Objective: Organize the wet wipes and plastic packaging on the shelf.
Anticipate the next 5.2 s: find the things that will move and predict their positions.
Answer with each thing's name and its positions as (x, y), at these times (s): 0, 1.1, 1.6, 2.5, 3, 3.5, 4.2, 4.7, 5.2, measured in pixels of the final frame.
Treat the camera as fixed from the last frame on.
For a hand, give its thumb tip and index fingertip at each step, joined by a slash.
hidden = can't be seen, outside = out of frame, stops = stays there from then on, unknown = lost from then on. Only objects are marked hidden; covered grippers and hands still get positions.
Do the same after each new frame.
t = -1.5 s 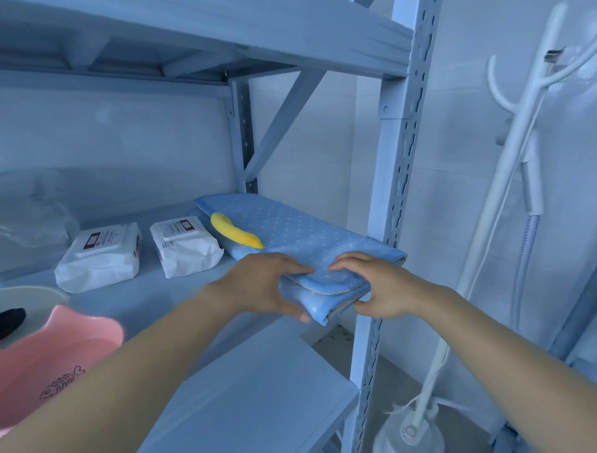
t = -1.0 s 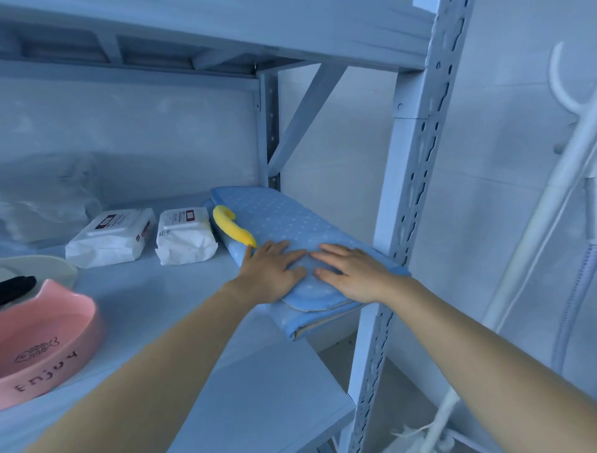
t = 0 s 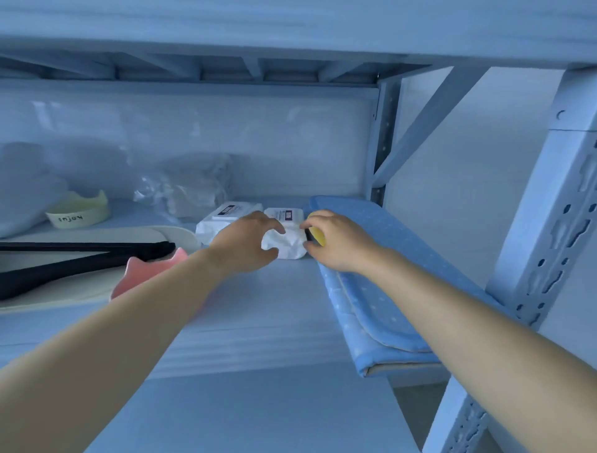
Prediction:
white wet wipes pack: (286, 233) (260, 206) (249, 193) (222, 173) stops
white wet wipes pack: (224, 219) (224, 228) (231, 225) (235, 221) (242, 203) (265, 166) (281, 189) (276, 180) (276, 179)
left hand: (275, 246)/(283, 229) (245, 233)/(251, 210) (251, 228)/(253, 207) (228, 232)/(243, 204) (228, 206)/(245, 187) (252, 171)/(265, 153) (266, 196)/(273, 168) (237, 187)/(248, 162) (232, 194)/(242, 173)
right hand: (304, 240)/(299, 223) (271, 218)/(272, 202) (272, 208)/(273, 206) (230, 244)/(243, 222) (242, 209)/(253, 193) (268, 174)/(276, 161) (291, 192)/(292, 177) (274, 204)/(270, 185) (273, 214)/(266, 180)

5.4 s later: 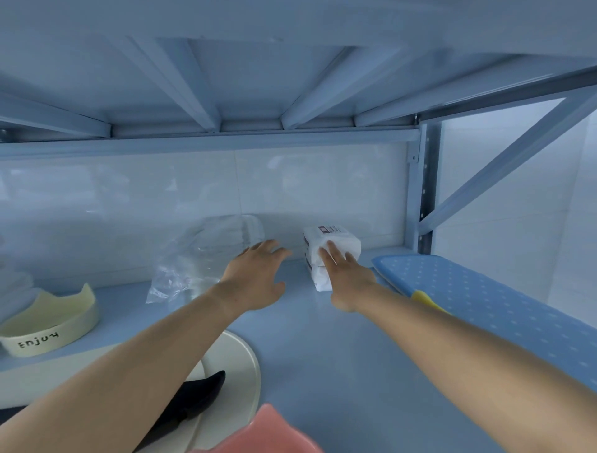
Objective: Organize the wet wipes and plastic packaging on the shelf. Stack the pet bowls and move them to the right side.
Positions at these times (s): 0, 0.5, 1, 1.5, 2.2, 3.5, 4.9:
clear plastic bag package: (210, 257) (227, 266) (236, 266) (265, 260) (275, 256) (270, 260) (270, 260)
pink cat-ear pet bowl: (264, 435) (264, 435) (264, 435) (264, 435) (264, 435) outside (335, 309)
left hand: (286, 279)/(290, 247) (228, 269)/(221, 243) (236, 287)/(233, 255) (263, 283)/(261, 247) (274, 275)/(270, 241) outside/(235, 450) (332, 343)/(333, 316)
right hand: (340, 291)/(322, 248) (245, 268)/(242, 239) (245, 288)/(248, 259) (278, 280)/(277, 252) (296, 272)/(287, 249) outside (365, 343)/(367, 350)

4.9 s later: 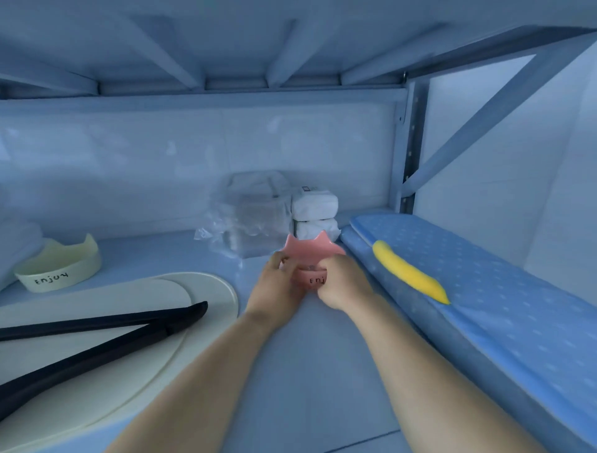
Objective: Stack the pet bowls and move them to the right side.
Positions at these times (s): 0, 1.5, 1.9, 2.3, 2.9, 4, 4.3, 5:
pink cat-ear pet bowl: (312, 259) (318, 253) (317, 252) (325, 254) stops
cream cat-ear Enjoy bowl: (59, 264) (59, 264) (59, 264) (59, 264) (59, 264) (50, 260) (61, 263) (22, 251)
left hand: (301, 283)/(304, 261) (297, 284)/(302, 251) (287, 292)/(288, 260) (188, 291)/(196, 265) outside outside outside outside
right hand: (328, 282)/(327, 287) (329, 274)/(321, 260) (317, 272)/(311, 262) (232, 286)/(225, 274) outside (3, 288)/(6, 271) (42, 289)/(46, 282) (16, 271)/(13, 271)

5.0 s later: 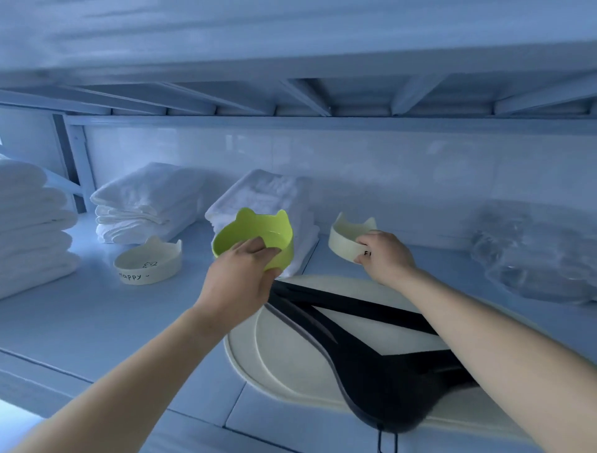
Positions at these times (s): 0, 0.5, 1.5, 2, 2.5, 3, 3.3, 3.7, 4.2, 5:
cream cat-ear Enjoy bowl: (354, 238) (522, 274) outside outside outside outside outside outside stops
lime green cat-ear bowl: (254, 239) (410, 251) (518, 278) (531, 297) (528, 296) (528, 297) (533, 298) (553, 292) (573, 301) (576, 301)
left hand: (275, 267)/(279, 252) (471, 285)/(477, 266) outside outside outside outside outside outside outside outside
right hand: (359, 254)/(361, 254) (537, 301)/(523, 279) outside/(587, 326) outside outside outside outside outside outside outside

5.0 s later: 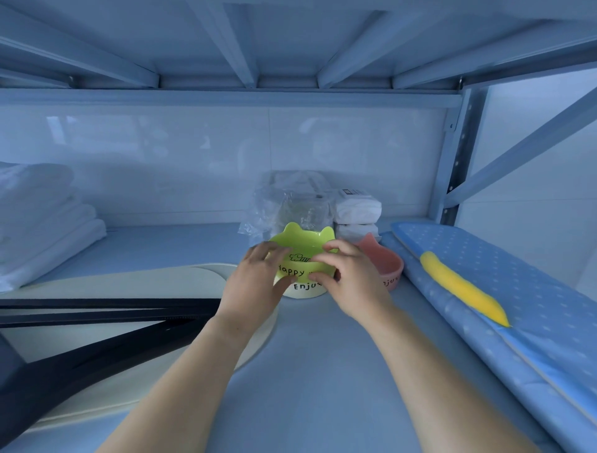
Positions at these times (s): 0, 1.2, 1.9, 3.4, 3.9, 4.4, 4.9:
left hand: (293, 272)/(290, 245) (275, 278)/(292, 246) (285, 274)/(288, 235) outside outside outside outside
right hand: (309, 274)/(311, 260) (306, 278)/(309, 256) (299, 275)/(301, 252) outside outside outside outside

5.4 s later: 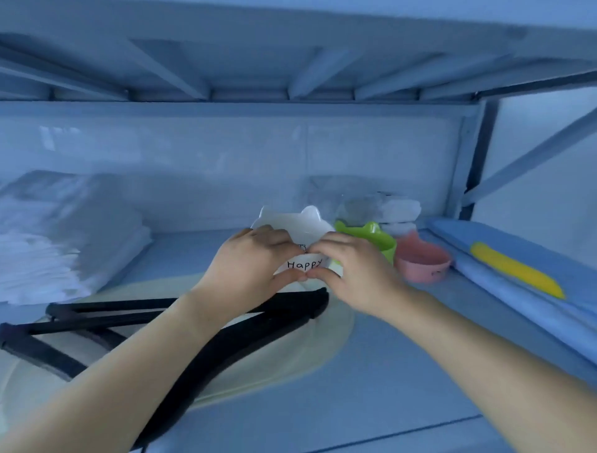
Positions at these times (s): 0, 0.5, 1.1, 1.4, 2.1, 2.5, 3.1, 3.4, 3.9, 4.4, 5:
cream cat-ear Enjoy bowl: (356, 275) (356, 275) (373, 277) (373, 277) (390, 273) (360, 268) (360, 268) (357, 266) (391, 273) stops
lime green cat-ear bowl: (368, 242) (368, 242) (356, 247) (355, 248) (364, 245) stops
white cat-ear Happy bowl: (294, 241) (424, 218) (412, 228) (413, 230) (430, 234) (432, 237) (435, 235) (435, 234) (432, 240) stops
left hand: (302, 276)/(305, 254) (370, 264)/(361, 226) (382, 266)/(378, 252) (381, 278)/(375, 254) (380, 277)/(377, 246) (409, 256)/(413, 227) (417, 256)/(421, 238) (408, 262)/(404, 226) (382, 272)/(377, 254) (382, 275)/(379, 254) (383, 273)/(382, 252)
right hand: (306, 268)/(305, 255) (439, 244)/(435, 229) (422, 251)/(419, 238) (424, 252)/(421, 238) (441, 256)/(438, 241) (439, 257)/(437, 243) (438, 253)/(432, 240) (445, 256)/(436, 244) (439, 257)/(430, 246) (429, 265)/(430, 249) (433, 268)/(431, 250)

